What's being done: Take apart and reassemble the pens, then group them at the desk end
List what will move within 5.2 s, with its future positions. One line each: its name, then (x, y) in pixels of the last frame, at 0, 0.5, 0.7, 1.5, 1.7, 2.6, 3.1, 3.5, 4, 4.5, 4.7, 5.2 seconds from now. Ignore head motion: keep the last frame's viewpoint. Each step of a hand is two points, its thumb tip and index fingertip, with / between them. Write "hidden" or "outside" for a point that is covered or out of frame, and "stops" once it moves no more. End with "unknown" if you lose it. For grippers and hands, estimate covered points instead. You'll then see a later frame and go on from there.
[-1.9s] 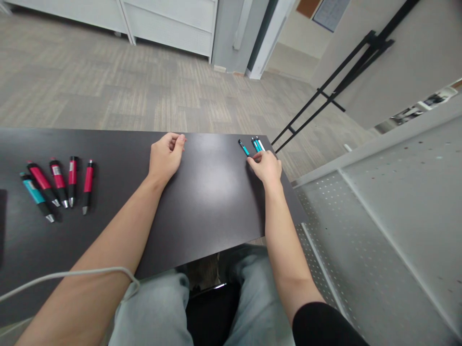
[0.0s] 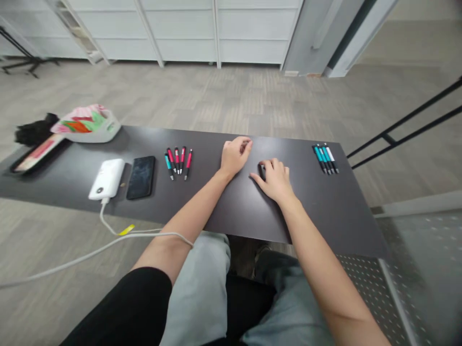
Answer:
teal pen with black clicker: (169, 165) (169, 165) (167, 163) (222, 179) (235, 194) (234, 193) (235, 197) stops
black pen grip section: (171, 174) (185, 177) (190, 179) (214, 184) (222, 194) (221, 191) (226, 193) stops
left hand: (249, 144)/(251, 145) (167, 169)/(168, 165) (172, 168)/(171, 165) (212, 192)/(215, 192) (220, 197)/(222, 197) (221, 195)/(219, 191) (224, 194)/(219, 194) (220, 190)/(221, 197) (220, 188)/(215, 202) stops
right hand: (254, 172)/(257, 166) (259, 166)/(262, 164) (258, 166)/(262, 165) (248, 193)/(250, 176) (248, 195)/(252, 180) (243, 194)/(248, 193) (241, 196)/(246, 198) (239, 190)/(255, 206) (240, 197)/(247, 195) (242, 194)/(245, 200) (240, 197)/(242, 193) (239, 197)/(239, 193)

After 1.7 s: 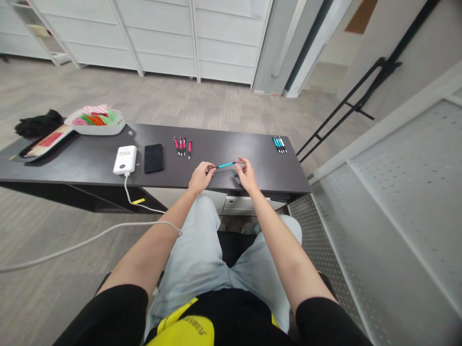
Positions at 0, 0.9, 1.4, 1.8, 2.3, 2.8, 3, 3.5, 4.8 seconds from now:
black pen grip section: (217, 167) (216, 165) (220, 166) (221, 168) (220, 168) (220, 169) (220, 168) (219, 168) (226, 162)
left hand: (215, 170)/(217, 170) (216, 168)/(215, 165) (218, 167)/(215, 167) (215, 166)/(216, 171) (215, 165)/(212, 174) (215, 165)/(214, 175) (214, 165)/(213, 175) (214, 165)/(213, 174) (209, 162)/(211, 160)
right hand: (235, 165)/(236, 157) (231, 165)/(235, 166) (230, 167)/(233, 170) (229, 163)/(239, 174) (229, 169)/(234, 168) (230, 167)/(232, 172) (229, 170)/(230, 169) (228, 170)/(228, 168) (233, 166)/(232, 167)

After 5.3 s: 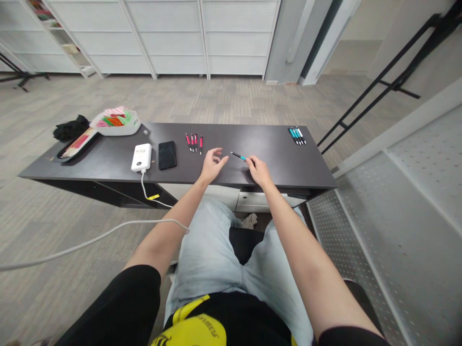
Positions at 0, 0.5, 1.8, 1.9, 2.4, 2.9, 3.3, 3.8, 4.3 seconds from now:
left hand: (226, 157)/(222, 149) (240, 150)/(241, 155) (244, 151)/(237, 158) (245, 151)/(238, 158) (245, 150)/(238, 158) (241, 148)/(236, 156) (244, 151)/(238, 157) (243, 152)/(239, 157) (248, 155)/(241, 159)

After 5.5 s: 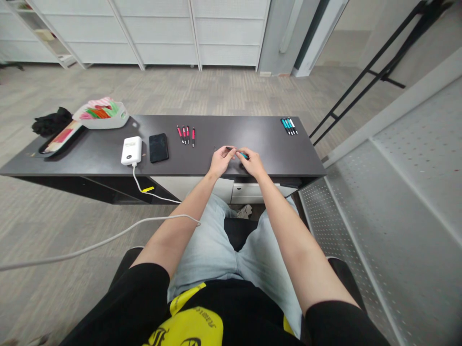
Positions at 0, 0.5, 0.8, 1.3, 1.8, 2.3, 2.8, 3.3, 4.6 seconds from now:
black pen grip section: hidden (200, 143) (215, 143) (217, 148) (218, 147) (220, 149) (227, 152) (221, 145) (220, 148)
left hand: (239, 146)/(234, 149) (211, 141)/(201, 141) (218, 149)/(217, 143) (221, 152)/(218, 144) (215, 150)/(211, 144) (219, 156)/(218, 147) (222, 158)/(229, 146) (221, 151)/(223, 140) (217, 138)/(218, 138)

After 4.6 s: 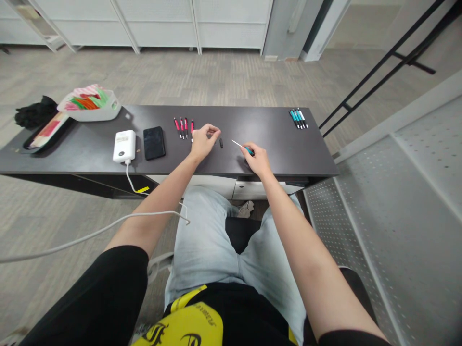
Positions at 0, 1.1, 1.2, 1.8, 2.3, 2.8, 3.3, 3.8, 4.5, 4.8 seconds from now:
teal pen with black clicker: (248, 150) (249, 150) (249, 150) (249, 149) (249, 149) (249, 149) (249, 149) (252, 147) (249, 143) (243, 139)
left hand: (218, 132)/(219, 133) (220, 135)/(226, 133) (219, 135)/(227, 134) (227, 143)/(228, 140) (228, 144)/(229, 135) (235, 137)/(235, 140) (227, 130)/(228, 134) (234, 143)/(231, 132) (216, 151)/(209, 139) (216, 151)/(209, 139)
right hand: (240, 148)/(240, 151) (240, 147)/(240, 150) (240, 147)/(240, 151) (240, 147)/(240, 151) (240, 147)/(240, 150) (240, 147)/(240, 149) (241, 148)/(240, 149) (244, 146)/(245, 146) (247, 145)/(245, 144) (244, 140)/(243, 140)

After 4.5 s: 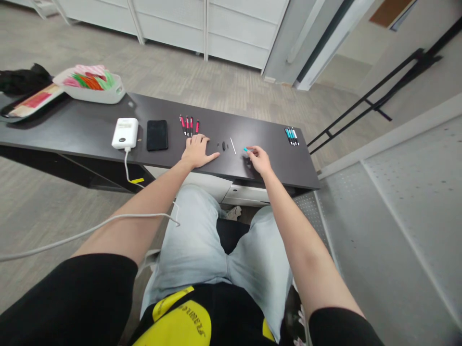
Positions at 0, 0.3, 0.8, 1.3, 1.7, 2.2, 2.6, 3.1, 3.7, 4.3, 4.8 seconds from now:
teal pen with black clicker: (248, 150) (244, 146) (242, 139) (244, 141) (244, 145) (238, 144) (243, 146) stops
right hand: (247, 152)/(245, 151) (244, 147)/(243, 147) (241, 141)/(238, 140) (247, 143)/(244, 142) (246, 144)/(245, 143) (238, 149)/(238, 140) (240, 149)/(239, 142) (242, 153)/(241, 143) (243, 151)/(242, 145) stops

